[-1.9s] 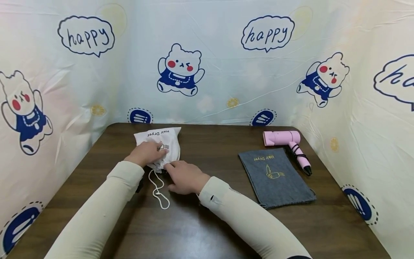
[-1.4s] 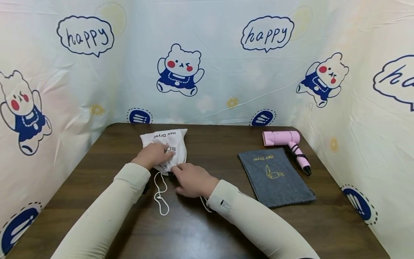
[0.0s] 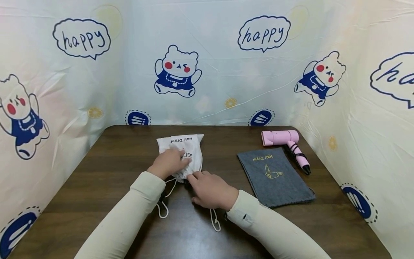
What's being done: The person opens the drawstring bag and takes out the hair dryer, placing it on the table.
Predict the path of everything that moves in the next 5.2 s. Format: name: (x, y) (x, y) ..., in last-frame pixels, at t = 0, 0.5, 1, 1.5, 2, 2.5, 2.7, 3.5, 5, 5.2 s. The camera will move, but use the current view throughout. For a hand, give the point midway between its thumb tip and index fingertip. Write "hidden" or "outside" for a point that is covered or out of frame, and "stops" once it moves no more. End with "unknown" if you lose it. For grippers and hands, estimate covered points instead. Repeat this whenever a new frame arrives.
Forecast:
white drawstring bag: (183, 154) (189, 157) (194, 160) (198, 163) (200, 166) (200, 167) (200, 168) (200, 165) (201, 161) (200, 161)
left hand: (181, 155) (187, 157) (193, 160) (197, 164) (200, 170) (194, 170) (186, 177) (188, 191) (189, 183) (188, 183)
right hand: (185, 190) (190, 193) (195, 194) (197, 196) (197, 199) (200, 196) (203, 194) (205, 196) (206, 183) (207, 183)

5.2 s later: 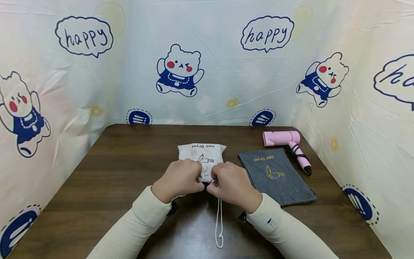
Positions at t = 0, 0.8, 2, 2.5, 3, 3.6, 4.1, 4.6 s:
right hand: (208, 183) (210, 183) (211, 181) (212, 180) (213, 180) stops

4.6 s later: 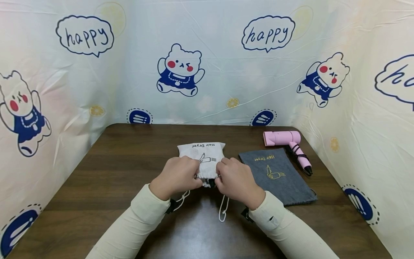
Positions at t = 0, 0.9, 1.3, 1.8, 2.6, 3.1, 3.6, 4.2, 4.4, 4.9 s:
left hand: (188, 180) (188, 176) (187, 175) (185, 175) (181, 174) stops
right hand: (215, 177) (216, 176) (218, 175) (219, 176) (222, 175) stops

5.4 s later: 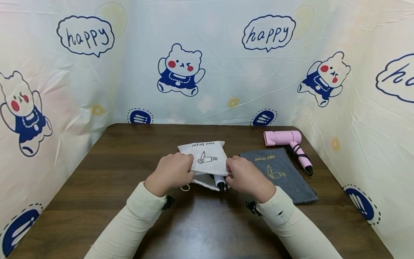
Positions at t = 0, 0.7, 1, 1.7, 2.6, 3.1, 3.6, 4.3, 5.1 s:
white drawstring bag: (204, 162) (205, 167) (204, 167) (204, 167) (201, 164) (201, 165) (202, 168) (202, 167) (197, 171)
white hair dryer with black cord: (220, 182) (221, 190) (221, 191) (222, 190) (221, 185) (223, 187) hidden hidden hidden
left hand: (182, 171) (179, 181) (177, 184) (175, 183) (177, 189) (176, 180) (182, 142) (183, 141) (173, 149)
right hand: (224, 176) (223, 184) (225, 187) (227, 188) (227, 176) (226, 180) (221, 193) (220, 191) (218, 192)

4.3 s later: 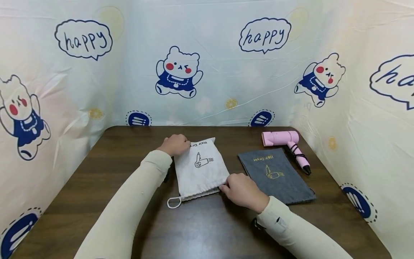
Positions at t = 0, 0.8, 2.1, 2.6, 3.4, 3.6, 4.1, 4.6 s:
left hand: (182, 143) (172, 151) stops
right hand: (219, 192) (217, 193) (222, 197) (225, 199) (229, 202) (229, 202) (231, 204) (234, 206)

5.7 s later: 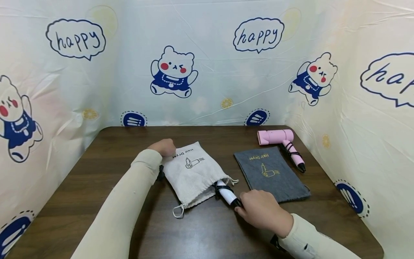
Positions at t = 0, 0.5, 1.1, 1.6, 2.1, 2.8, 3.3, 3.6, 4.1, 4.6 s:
left hand: (166, 152) (171, 147) (166, 167) (166, 168) (166, 168) (167, 168) (167, 168) (167, 168) (167, 167) (178, 160)
right hand: (235, 211) (225, 203) (218, 196) (220, 196) (223, 196) (226, 201) (228, 204) (229, 206) stops

